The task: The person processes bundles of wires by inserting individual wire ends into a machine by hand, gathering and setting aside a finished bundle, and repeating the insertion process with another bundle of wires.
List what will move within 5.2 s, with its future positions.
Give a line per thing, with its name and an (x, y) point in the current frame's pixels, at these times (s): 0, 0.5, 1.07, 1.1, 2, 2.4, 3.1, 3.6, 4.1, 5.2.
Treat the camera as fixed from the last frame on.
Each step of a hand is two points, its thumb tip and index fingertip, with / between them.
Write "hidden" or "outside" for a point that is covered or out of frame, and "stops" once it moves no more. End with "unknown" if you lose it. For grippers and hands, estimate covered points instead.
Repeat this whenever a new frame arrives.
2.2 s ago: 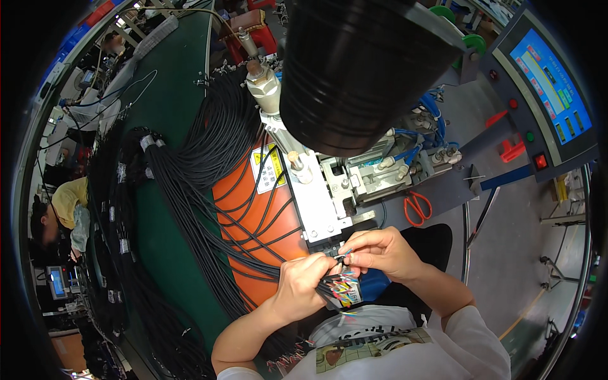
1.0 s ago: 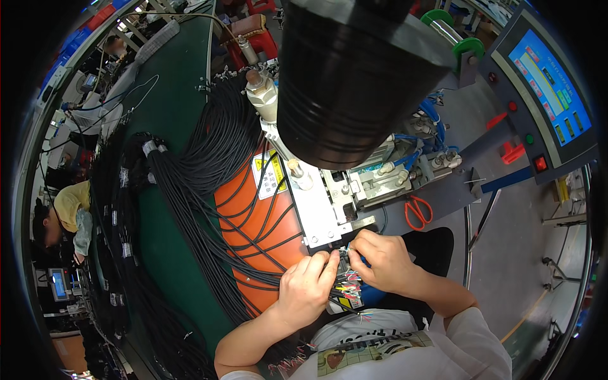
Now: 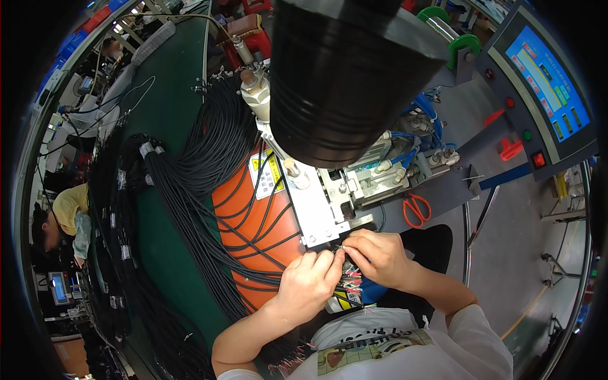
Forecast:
left hand: (331, 279)/(344, 250) (308, 279)/(318, 260) (326, 279)/(322, 269) (326, 277)/(323, 268) (335, 276)/(331, 269) (332, 283)/(331, 272) (328, 291)/(344, 252) (332, 274)/(339, 251) (327, 278)/(338, 253) (330, 279)/(332, 257)
right hand: (348, 250)/(349, 244) (348, 248)/(350, 247) (344, 265)/(337, 254) (344, 262)/(338, 252) (347, 261)/(334, 252) (346, 259)/(343, 255) (350, 254)/(352, 249) (351, 247)/(353, 243) (347, 252)/(350, 253) (350, 256)/(344, 251)

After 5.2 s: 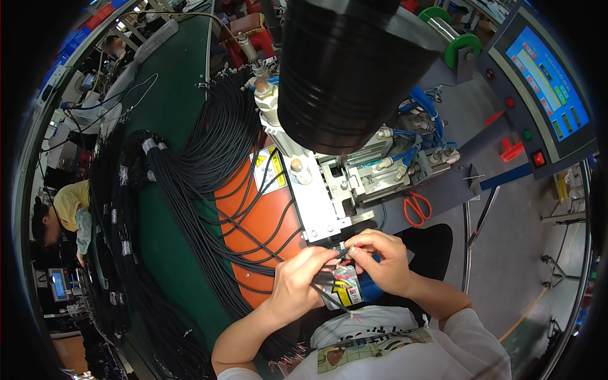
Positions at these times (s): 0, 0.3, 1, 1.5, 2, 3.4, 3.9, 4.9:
left hand: (331, 275)/(334, 254) (334, 276)/(340, 259) (333, 275)/(335, 264) (327, 274)/(335, 247) (331, 273)/(342, 247) (329, 274)/(336, 258) (335, 277)/(332, 270) (333, 281)/(344, 250)

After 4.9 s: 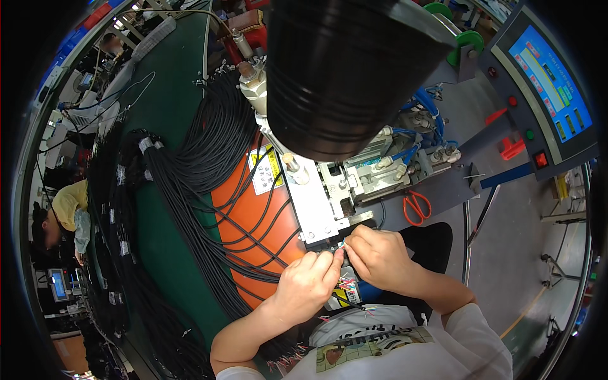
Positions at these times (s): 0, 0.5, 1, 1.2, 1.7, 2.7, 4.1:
left hand: (330, 281)/(342, 250) (329, 273)/(341, 247) (300, 268)/(308, 248) (316, 279)/(322, 263) (329, 268)/(327, 257) (332, 270)/(331, 265) (326, 283)/(342, 250)
right hand: (348, 251)/(351, 245) (350, 245)/(350, 242) (348, 267)/(339, 253) (343, 264)/(335, 249) (348, 252)/(343, 246) (351, 254)/(338, 249) (350, 250)/(351, 245)

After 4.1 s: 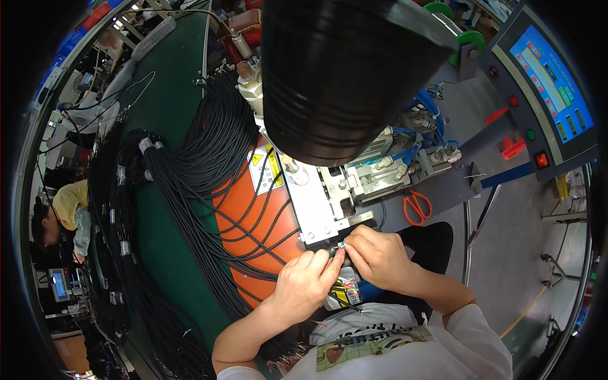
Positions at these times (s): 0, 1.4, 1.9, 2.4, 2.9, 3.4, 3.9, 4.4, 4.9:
left hand: (326, 282)/(342, 250) (327, 269)/(323, 259) (336, 275)/(337, 263) (334, 275)/(334, 271) (331, 279)/(342, 251) (331, 275)/(340, 246) (332, 271)/(337, 250) (300, 274)/(313, 254) (317, 270)/(312, 263)
right hand: (350, 250)/(351, 245) (350, 257)/(341, 248) (342, 263)/(341, 253) (348, 257)/(341, 252) (350, 252)/(354, 249) (348, 253)/(353, 249) (348, 248)/(347, 241) (345, 244)/(349, 242) (339, 258)/(332, 243)

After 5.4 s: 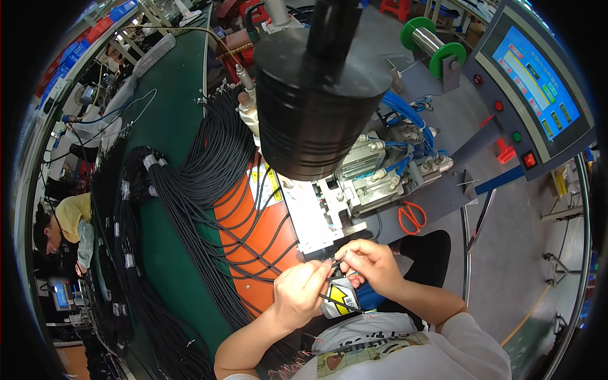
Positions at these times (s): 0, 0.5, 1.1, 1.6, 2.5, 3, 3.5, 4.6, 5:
left hand: (326, 278)/(330, 263) (333, 274)/(329, 275) (333, 282)/(332, 275) (328, 289)/(340, 261) (330, 281)/(340, 257) (300, 273)/(302, 255) (331, 284)/(338, 269) (327, 282)/(333, 256) (330, 287)/(340, 259)
right hand: (345, 261)/(338, 257) (343, 269)/(333, 258) (346, 263)/(347, 260) (347, 261)/(350, 256) (347, 256)/(348, 252) (353, 277)/(346, 265) (350, 263)/(340, 257) (348, 264)/(352, 260) (347, 264)/(349, 258)

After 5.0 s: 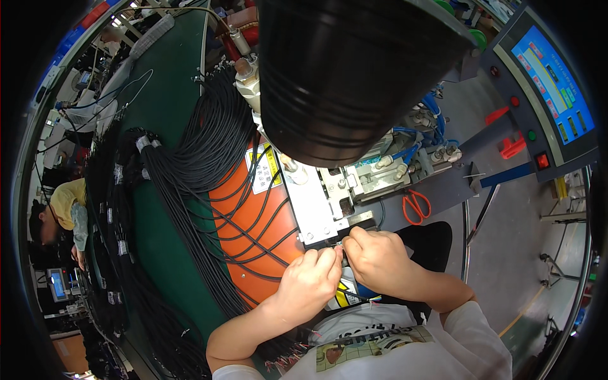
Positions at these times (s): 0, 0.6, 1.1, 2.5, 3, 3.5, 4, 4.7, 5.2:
bundle of black cables: (192, 229) (192, 229) (191, 236) (193, 229) (193, 228) (192, 229) (191, 229) (188, 174) (192, 164)
left hand: (330, 277)/(341, 248) (331, 271)/(341, 245) (297, 256)/(290, 250) (332, 268)/(330, 272) (328, 270)/(334, 256) (330, 276)/(341, 249) (330, 273)/(341, 246) (240, 133)/(244, 113) (270, 87)/(260, 91)
right hand: (348, 253)/(350, 247) (349, 242)/(350, 238) (361, 269)/(348, 252) (349, 255)/(336, 249) (351, 251)/(354, 248) (350, 251)/(350, 245) (349, 245)/(350, 242) (308, 300)/(306, 293) (316, 303)/(316, 296)

